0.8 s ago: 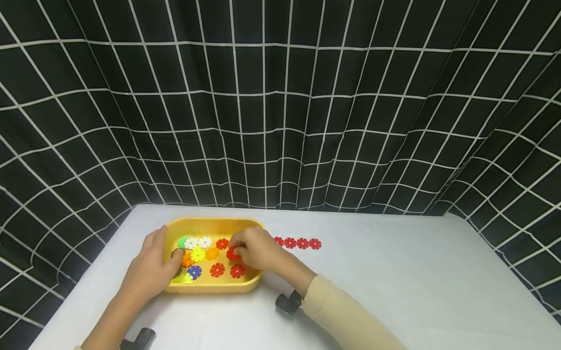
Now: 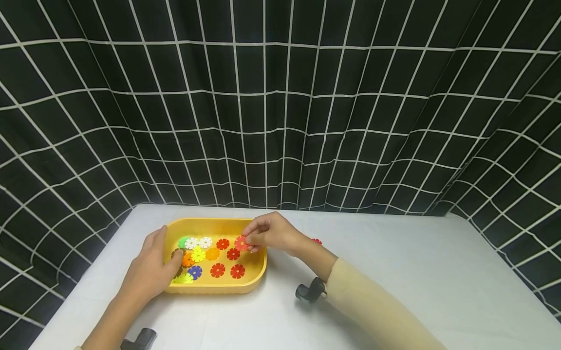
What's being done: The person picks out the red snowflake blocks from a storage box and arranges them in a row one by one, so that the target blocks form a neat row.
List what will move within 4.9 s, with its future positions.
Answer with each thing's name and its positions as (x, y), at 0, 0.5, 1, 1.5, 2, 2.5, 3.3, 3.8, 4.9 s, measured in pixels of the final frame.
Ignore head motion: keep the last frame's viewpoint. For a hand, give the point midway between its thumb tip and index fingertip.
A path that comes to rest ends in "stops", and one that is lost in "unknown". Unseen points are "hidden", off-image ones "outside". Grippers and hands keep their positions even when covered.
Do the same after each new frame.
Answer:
red snowflake block: (242, 243) (259, 240) (274, 240) (288, 241) (303, 241) (317, 242) (331, 245) (331, 245) hidden
right hand: (250, 241) (267, 237) (281, 237) (295, 238) (311, 239) (325, 238) (339, 240) (339, 241) (319, 240)

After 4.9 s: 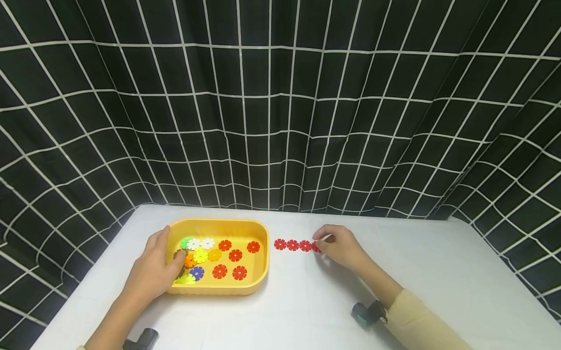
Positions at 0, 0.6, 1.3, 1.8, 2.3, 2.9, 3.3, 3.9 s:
red snowflake block: (220, 271) (220, 271) (215, 277) hidden hidden (233, 270) (210, 274) (210, 274)
red snowflake block: (235, 255) (235, 255) hidden hidden hidden hidden (223, 264) (223, 262)
red snowflake block: (239, 272) (239, 272) hidden hidden hidden (241, 282) (225, 280) (222, 279)
red snowflake block: (253, 247) (253, 247) (253, 247) hidden hidden hidden (233, 266) hidden
right hand: (321, 242) (241, 266) (223, 286) (238, 261) (238, 267) (242, 274) (233, 276) (227, 261)

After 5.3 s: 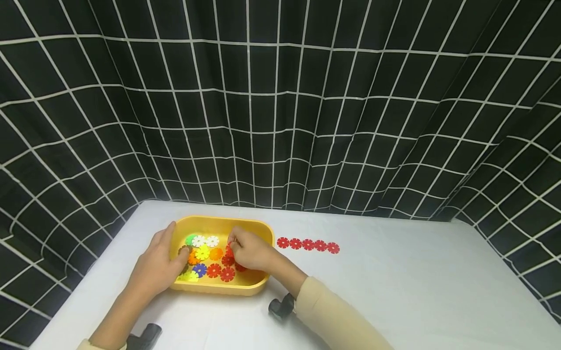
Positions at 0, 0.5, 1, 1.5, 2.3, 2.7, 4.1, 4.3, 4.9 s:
red snowflake block: (230, 250) (229, 254) (227, 252) (231, 243) (242, 242) (251, 240) (285, 242) (290, 241) (311, 241)
right hand: (235, 248) (236, 250) (231, 251) (238, 242) (252, 238) (262, 237) (297, 240) (301, 240) (323, 240)

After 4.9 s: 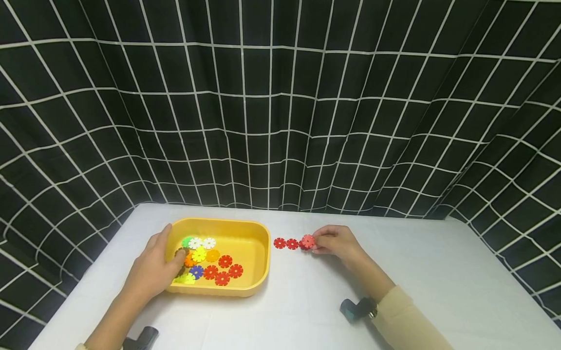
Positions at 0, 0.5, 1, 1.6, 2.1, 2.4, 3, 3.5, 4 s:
red snowflake block: (308, 241) (329, 243) (346, 247) (344, 246) stops
right hand: (319, 240) (340, 241) (356, 244) (355, 244) (354, 246) (353, 244) (331, 237) (247, 256) (221, 278)

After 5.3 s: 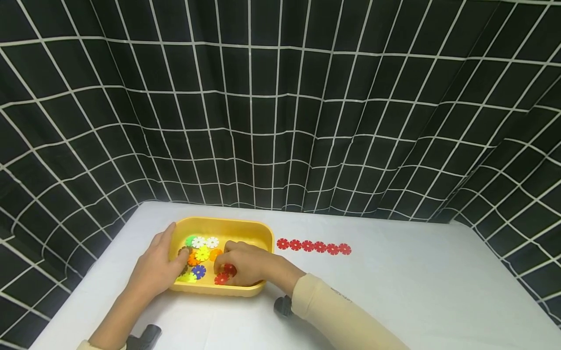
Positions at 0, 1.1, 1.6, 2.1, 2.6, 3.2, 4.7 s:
red snowflake block: (225, 268) (217, 264) (221, 255) (231, 251) (247, 248) (264, 245) (318, 247)
red snowflake block: (222, 279) (240, 282) stops
right hand: (226, 282) (227, 265) (232, 253) (243, 248) (260, 245) (276, 242) (329, 245)

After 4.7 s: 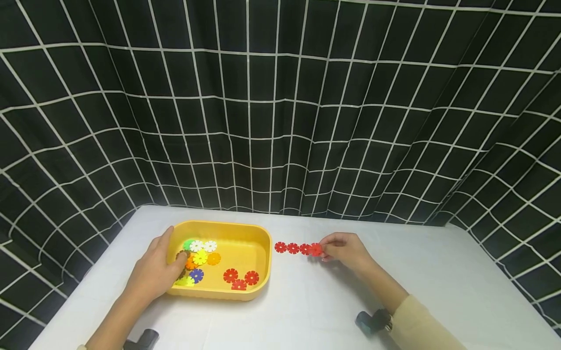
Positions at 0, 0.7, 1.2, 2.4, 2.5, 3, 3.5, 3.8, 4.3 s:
red snowflake block: (316, 250) (343, 250) (359, 252) stops
right hand: (327, 247) (354, 248) (370, 249) (355, 245) (344, 243) (259, 266) (241, 281) stops

